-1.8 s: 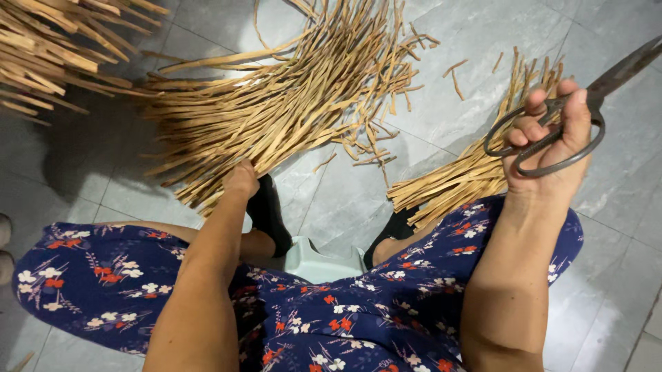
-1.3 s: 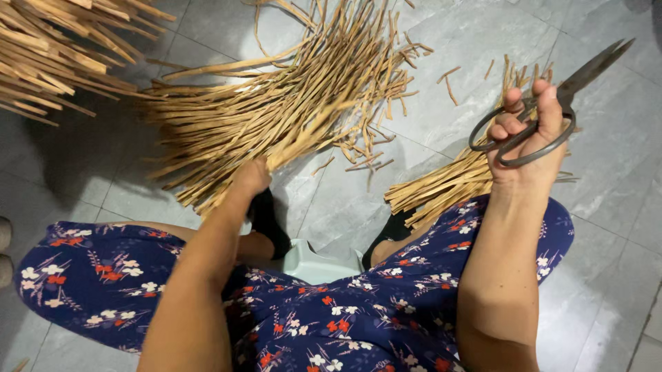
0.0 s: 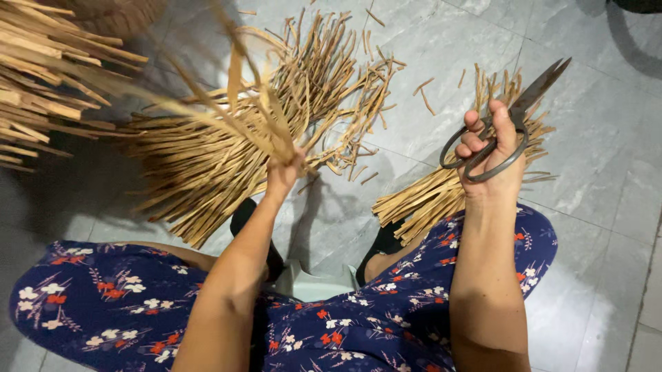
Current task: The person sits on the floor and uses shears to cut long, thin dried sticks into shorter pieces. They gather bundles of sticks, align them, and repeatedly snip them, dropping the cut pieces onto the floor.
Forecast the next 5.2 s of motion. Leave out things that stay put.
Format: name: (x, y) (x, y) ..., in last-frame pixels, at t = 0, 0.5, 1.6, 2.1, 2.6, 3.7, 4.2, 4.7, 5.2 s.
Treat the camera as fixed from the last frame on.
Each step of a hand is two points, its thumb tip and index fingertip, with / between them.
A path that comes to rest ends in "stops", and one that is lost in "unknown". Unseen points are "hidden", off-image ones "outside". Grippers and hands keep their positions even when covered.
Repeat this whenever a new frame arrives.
large metal shears: (509, 118) (441, 122) (417, 128) (395, 158) (357, 198) (336, 221) (367, 181) (433, 154) (437, 155)
bundle of dried sticks: (253, 119) (290, 81) (310, 73) (329, 76) (319, 83) (265, 70) (294, 91) (283, 105) (278, 105)
left hand: (302, 152)/(301, 150) (330, 99)/(333, 93) (356, 84)/(360, 96) (361, 101)/(377, 113) (333, 60)/(339, 72) (275, 19)/(292, 22) (305, 47)/(325, 50) (299, 87)/(317, 89) (291, 96)/(296, 108)
right hand: (505, 109)/(496, 106) (428, 115)/(429, 108) (383, 149)/(405, 125) (365, 170)/(395, 139) (336, 204)/(347, 183) (331, 254)/(334, 220) (362, 189)/(349, 172) (408, 154)/(414, 141) (413, 156)/(417, 147)

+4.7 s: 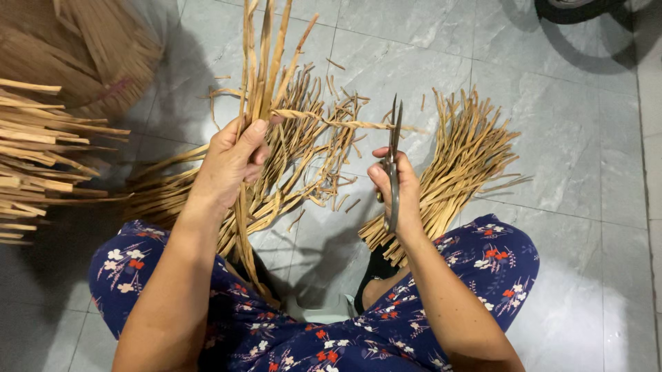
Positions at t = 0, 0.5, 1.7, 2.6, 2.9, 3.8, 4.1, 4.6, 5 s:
large metal shears: (393, 165) (397, 165) (374, 183) (392, 173) (408, 166) (419, 165) (411, 167) stops
bundle of dried sticks: (251, 139) (248, 140) (290, 154) (293, 164) (294, 173) (294, 175) (292, 176) (294, 185) (293, 183)
left hand: (261, 123)/(279, 123) (258, 132)/(264, 141) (294, 167)/(285, 185) (295, 178)/(289, 191) (296, 187)/(291, 197) (291, 190)/(285, 201) (288, 192)/(280, 204) (290, 198)/(281, 212) (289, 197)/(278, 211)
right hand: (371, 168)/(376, 157) (375, 169)/(379, 161) (353, 195)/(361, 177) (368, 185)/(378, 168) (383, 177)/(393, 154) (392, 174)/(402, 157) (384, 176)/(395, 158) (381, 178)/(392, 160) (387, 176)/(395, 162)

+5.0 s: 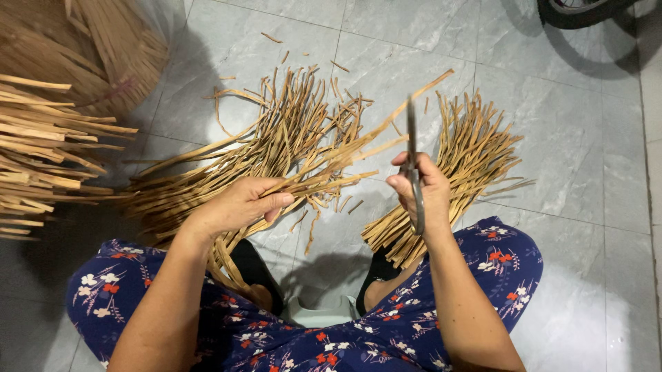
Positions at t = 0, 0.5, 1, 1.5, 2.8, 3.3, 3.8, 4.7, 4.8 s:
large metal shears: (413, 168) (423, 159) (418, 158) (412, 156) (356, 157) (490, 140) (640, 210) (572, 187) (555, 186)
bundle of dried sticks: (295, 184) (292, 190) (289, 189) (278, 163) (330, 145) (438, 154) (480, 139) (436, 184) (436, 184)
left hand: (291, 198)/(280, 212) (291, 204)/(275, 221) (289, 204)/(272, 220) (276, 172)/(284, 182) (318, 98)/(333, 89) (387, 218)/(384, 187) (449, 176)/(447, 150) (387, 233)/(387, 210) (367, 218)/(366, 206)
right hand: (389, 178)/(397, 164) (405, 164)/(409, 147) (397, 165)/(401, 157) (391, 160)/(393, 149) (329, 178)/(342, 149) (450, 128)/(472, 121) (639, 190)/(635, 176) (596, 176)/(581, 162) (583, 168)/(558, 164)

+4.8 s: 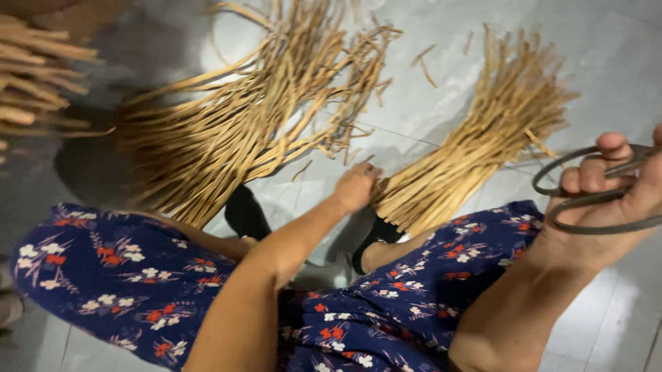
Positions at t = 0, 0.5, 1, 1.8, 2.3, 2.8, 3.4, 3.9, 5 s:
large metal shears: (621, 184) (574, 150) (564, 120) (561, 109) (553, 108) (546, 109) (537, 104) (520, 105) (426, 128)
bundle of dried sticks: hidden hidden (261, 140) (261, 85) (263, 84) (291, 80) (291, 87) (364, 88) (283, 95)
left hand: (380, 184)/(382, 170) (243, 172)/(219, 160) (253, 180)/(233, 164) (277, 124)/(275, 108) (285, 132)/(285, 120) (293, 157)/(295, 147) (323, 164)/(319, 161) (356, 166)/(355, 154) (288, 78)/(303, 65)
right hand: outside/(634, 158) (603, 131)/(590, 119) (558, 107)/(552, 98) (553, 99)/(547, 88) (546, 96)/(539, 87) (537, 99)/(530, 89) (522, 97)/(518, 88) (502, 98)/(498, 90) (403, 132)/(407, 118)

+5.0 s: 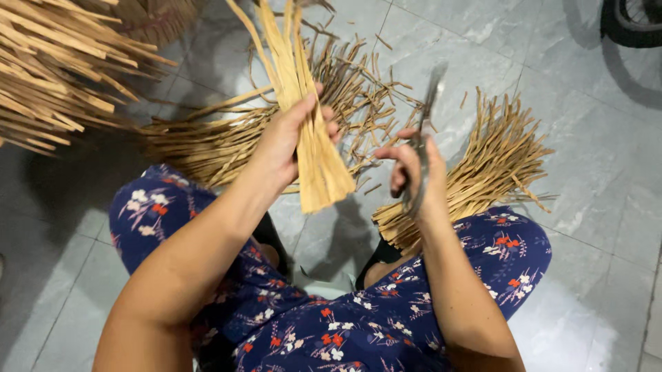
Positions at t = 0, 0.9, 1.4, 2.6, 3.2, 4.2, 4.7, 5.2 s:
large metal shears: (421, 143) (373, 174) (340, 215) (391, 189) (422, 170) (430, 170) (424, 170) (425, 172)
bundle of dried sticks: (305, 109) (333, 90) (315, 93) (280, 82) (333, 122) (352, 131) (349, 131) (348, 135)
left hand: (312, 94)/(323, 87) (354, 111)/(361, 122) (334, 68)/(335, 71) (298, 69)/(302, 68) (326, 145)/(330, 136) (338, 155)/(330, 156) (332, 152)/(326, 149) (331, 158)/(324, 149)
right hand: (403, 144)/(405, 135) (335, 188)/(365, 165) (316, 224)/(332, 204) (370, 200)/(382, 185) (398, 178)/(406, 163) (403, 177)/(422, 155) (396, 181)/(412, 164) (400, 179)/(412, 163)

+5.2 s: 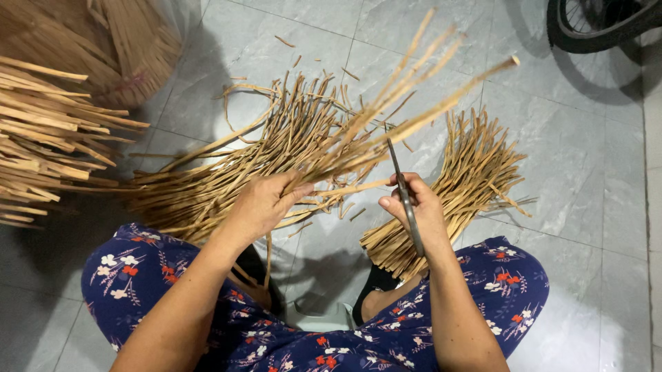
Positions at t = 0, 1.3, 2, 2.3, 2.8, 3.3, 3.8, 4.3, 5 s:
large metal shears: (403, 191) (416, 187) (434, 181) (433, 185) (370, 208) (369, 207) (423, 198) (422, 192) (417, 189)
bundle of dried sticks: (324, 165) (318, 165) (319, 180) (314, 173) (311, 175) (314, 188) (309, 177) (310, 197) (307, 192)
left hand: (310, 188)/(304, 180) (305, 190)/(299, 181) (309, 196)/(301, 186) (306, 192)/(296, 183) (307, 193)/(297, 181) (309, 200)/(298, 190) (296, 198)/(289, 184) (299, 213)/(294, 195) (295, 209)/(286, 194)
right hand: (380, 200)/(390, 183) (391, 193)/(402, 179) (407, 188)/(417, 178) (402, 191)/(414, 179) (347, 223)/(357, 202) (348, 221)/(357, 205) (391, 204)/(397, 188) (399, 196)/(405, 181) (393, 197)/(400, 184)

